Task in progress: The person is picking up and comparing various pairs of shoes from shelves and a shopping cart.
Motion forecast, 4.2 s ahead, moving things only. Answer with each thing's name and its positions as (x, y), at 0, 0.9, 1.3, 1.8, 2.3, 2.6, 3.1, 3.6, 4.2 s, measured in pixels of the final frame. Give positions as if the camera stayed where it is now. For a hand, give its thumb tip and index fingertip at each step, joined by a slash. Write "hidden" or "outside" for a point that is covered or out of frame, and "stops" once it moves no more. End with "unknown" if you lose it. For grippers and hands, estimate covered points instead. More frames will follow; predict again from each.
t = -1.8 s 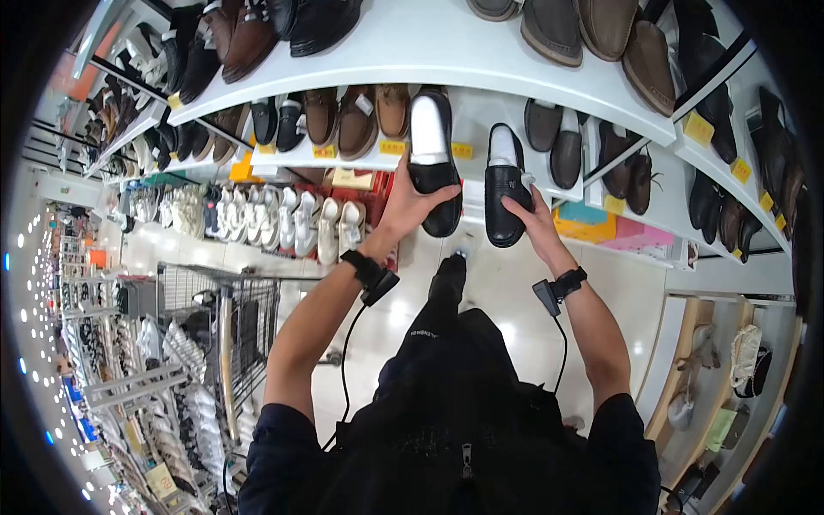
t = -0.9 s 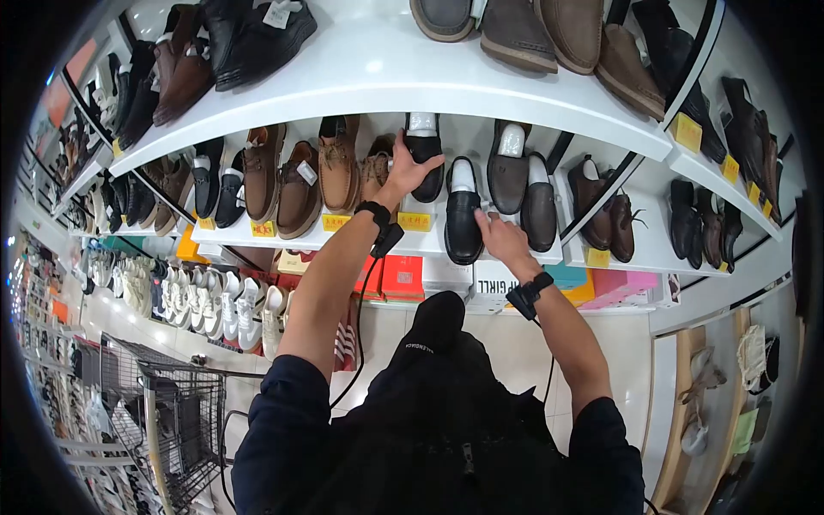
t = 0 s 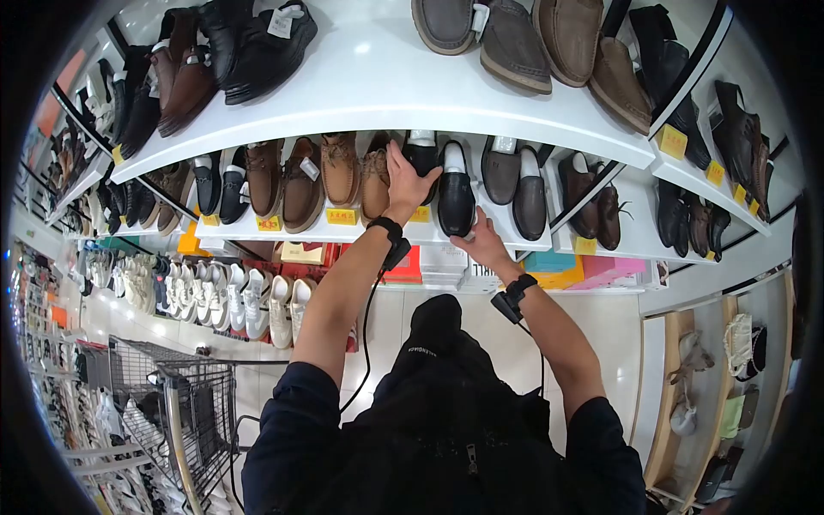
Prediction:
black leather loafer: (455, 191) (435, 197) (435, 197) (435, 197) (435, 197) hidden hidden hidden hidden
left hand: (439, 171)/(391, 140) (275, 342)/(286, 342) (134, 391)/(143, 394) (108, 415)/(114, 410) (104, 453)/(107, 449) (117, 432)/(123, 432) (164, 424)/(179, 443) (169, 422)/(183, 426) (174, 426)/(182, 426)
right hand: (452, 241)/(481, 207) (488, 314)/(482, 294) (310, 371)/(312, 352) (181, 329)/(183, 320) (92, 370)/(94, 367) (104, 405)/(110, 402) (181, 425)/(183, 413) (181, 427)/(184, 397) (188, 428)/(189, 399)

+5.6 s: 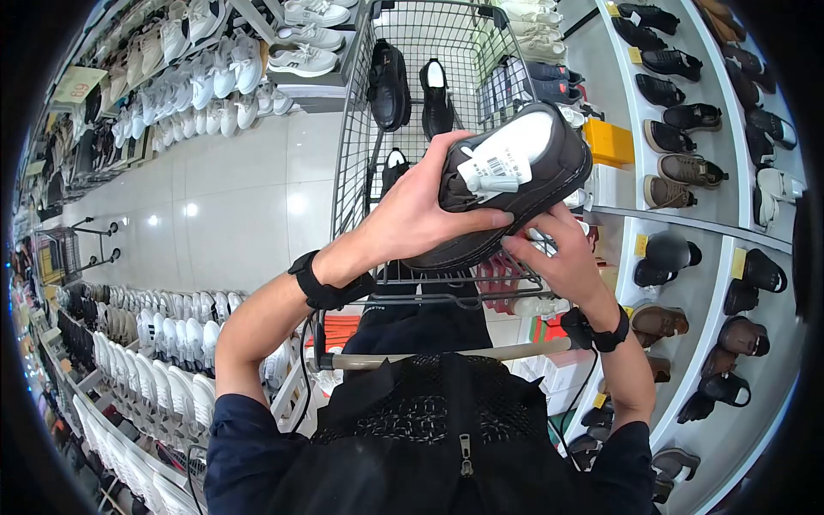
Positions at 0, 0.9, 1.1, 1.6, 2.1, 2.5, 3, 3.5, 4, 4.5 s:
gray-brown lace-up shoe with tag: (502, 183) (465, 220) (458, 222) (465, 221) (478, 220) (489, 212) (491, 211) (496, 219) (504, 223) (511, 229)
left hand: (503, 224)/(472, 135) (463, 261)/(444, 171) (458, 263)/(441, 175) (457, 232)/(454, 172) (465, 235)/(467, 177) (460, 223)/(480, 197) (478, 255)/(484, 214) (462, 255)/(454, 173) (443, 281)/(446, 199) (449, 284)/(450, 205)
right hand: (510, 247)/(518, 232) (496, 223)/(523, 146) (492, 221)/(514, 152) (512, 207)/(537, 150) (524, 209)/(550, 157) (528, 205)/(558, 153) (526, 207)/(555, 156) (548, 212)/(570, 166) (564, 213)/(580, 176) (579, 217)/(593, 177)

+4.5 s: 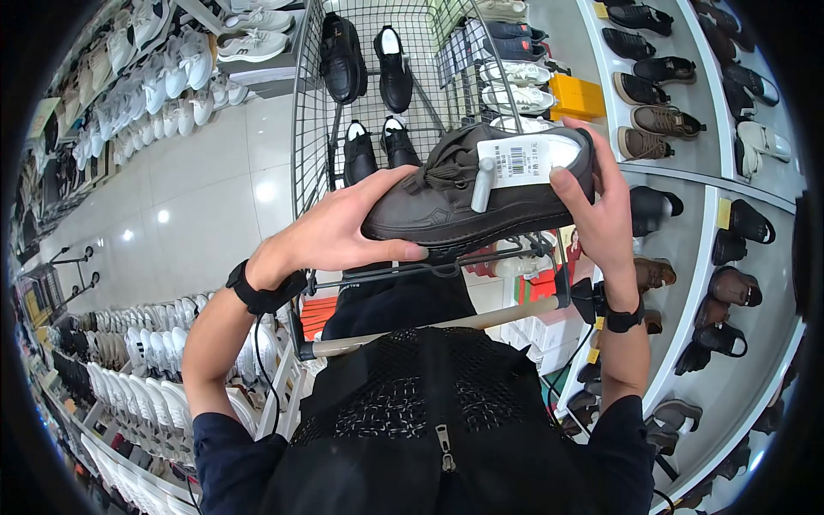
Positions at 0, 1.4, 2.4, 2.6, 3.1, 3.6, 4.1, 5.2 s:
gray-brown lace-up shoe with tag: (479, 189) (540, 83) (635, 214) (650, 304) (577, 435) (572, 451) (581, 461) (652, 416)
black lace-up shoe with gold insole logo: (342, 59) (345, 56) (584, 134) (663, 293) (591, 439) (572, 459) (586, 467) (674, 419)
left hand: (418, 256)/(411, 171) (349, 84)/(338, 98) (487, 184)/(491, 209) (531, 343)/(539, 301) (504, 436)/(549, 380) (536, 455)/(547, 422) (564, 452)/(569, 429) (670, 389)/(662, 372)
right hand: (554, 169)/(565, 126) (559, 86)/(528, 93) (619, 242)/(609, 217) (619, 331)/(616, 299) (566, 440)/(580, 417) (560, 461)/(574, 440) (564, 471)/(581, 453) (640, 420)/(647, 412)

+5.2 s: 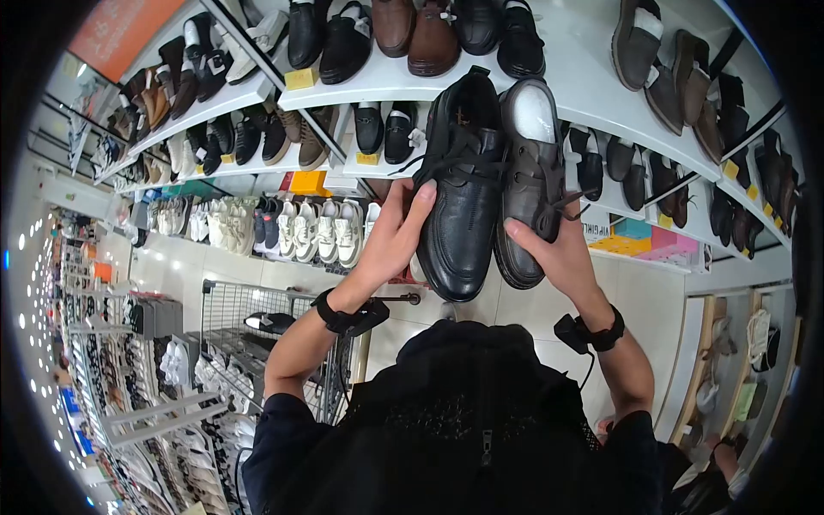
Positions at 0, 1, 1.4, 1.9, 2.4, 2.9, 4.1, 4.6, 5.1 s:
gray-brown lace-up shoe with tag: (530, 180) (627, 115) (643, 103) (609, 79) (605, 75) (611, 73) stops
black lace-up shoe with gold insole logo: (461, 184) (569, 111) (580, 80) (571, 17) (565, 19) (571, 21) stops
left hand: (431, 187)/(430, 188) (606, 150)/(556, 93) (610, 100)/(570, 64) (593, 36)/(563, 7) (584, 33)/(554, 9) (590, 32)/(562, 9) (589, 8)/outside (607, 4)/outside (567, 1)/outside
right hand: (512, 226)/(526, 189) (617, 161)/(660, 115) (642, 130)/(664, 102) (612, 91)/(632, 76) (606, 86)/(626, 74) (608, 111)/(633, 82) (605, 106)/(634, 82) (606, 115)/(631, 80) (628, 116)/(642, 92)

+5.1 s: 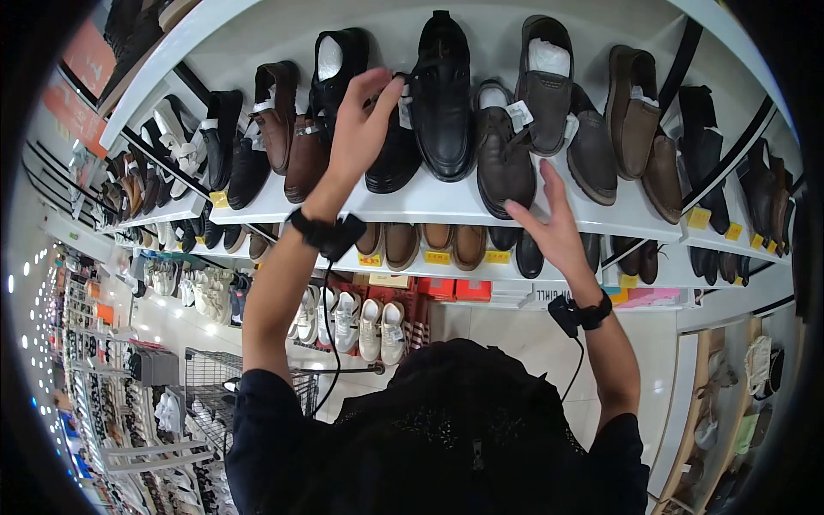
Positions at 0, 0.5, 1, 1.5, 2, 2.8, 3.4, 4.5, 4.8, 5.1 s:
gray-brown lace-up shoe with tag: (503, 151) (503, 151) (495, 149) (498, 152) (503, 153) (498, 153) (498, 150) (482, 174) (491, 273) (478, 331)
black lace-up shoe with gold insole logo: (443, 98) (443, 98) (443, 98) (443, 98) (443, 98) (443, 100) (434, 90) (397, 232) (399, 306) (399, 345)
left hand: (396, 86)/(386, 74) (445, 249)/(447, 251) (447, 262)/(446, 263) (455, 249)/(460, 243) (448, 243)/(449, 237) (471, 84)/(402, 44) (444, 67)/(412, 53) (379, 251)/(361, 222) (375, 324)/(367, 294) (363, 370)/(368, 335)
right hand: (510, 210)/(545, 162) (484, 215)/(535, 162) (479, 203)/(524, 154) (477, 214)/(529, 159) (510, 235)/(546, 179) (483, 207)/(527, 158) (487, 207)/(528, 159) (484, 243)/(528, 193) (483, 357)/(537, 296) (484, 418)/(541, 357)

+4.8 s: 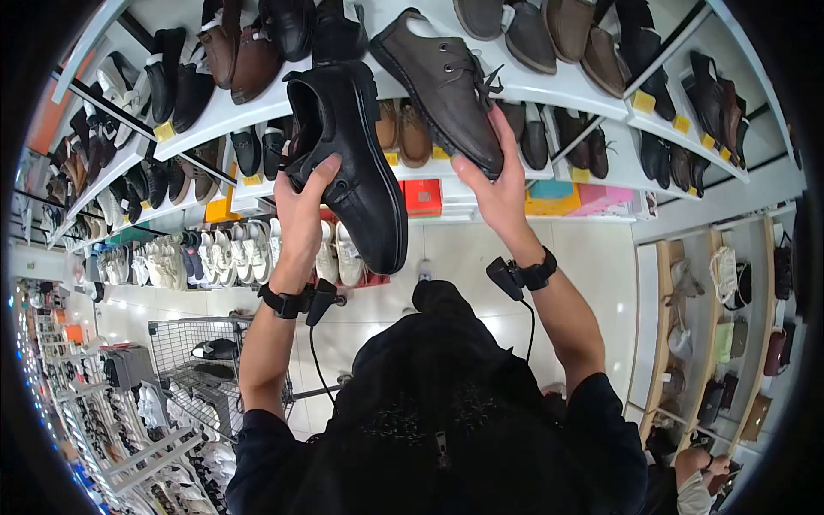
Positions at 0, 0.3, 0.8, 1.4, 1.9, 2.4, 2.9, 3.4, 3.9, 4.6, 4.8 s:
gray-brown lace-up shoe with tag: (440, 93) (438, 136) (478, 192) (483, 194) (385, 190) (309, 229) (251, 233) (235, 270) (200, 322) (202, 376) (217, 366)
black lace-up shoe with gold insole logo: (350, 165) (356, 199) (410, 241) (421, 243) (340, 245) (284, 273) (242, 295) (229, 332) (201, 427) (216, 446) (219, 443)
left hand: (330, 162)/(318, 149) (323, 208)/(324, 180) (409, 255)/(400, 226) (460, 295)/(412, 230) (370, 296)/(306, 233) (283, 304)/(233, 262) (238, 305)/(202, 305) (222, 341)/(197, 345) (191, 430)/(185, 436) (199, 445)/(201, 450) (208, 443)/(206, 448)
right hand: (448, 174)/(489, 113) (465, 236)/(508, 162) (490, 301)/(477, 229) (495, 290)/(482, 228) (419, 266)/(426, 179) (328, 303)/(313, 253) (280, 273)/(259, 206) (266, 296)/(245, 256) (223, 337)/(202, 304) (212, 381)/(196, 358) (227, 378)/(220, 349)

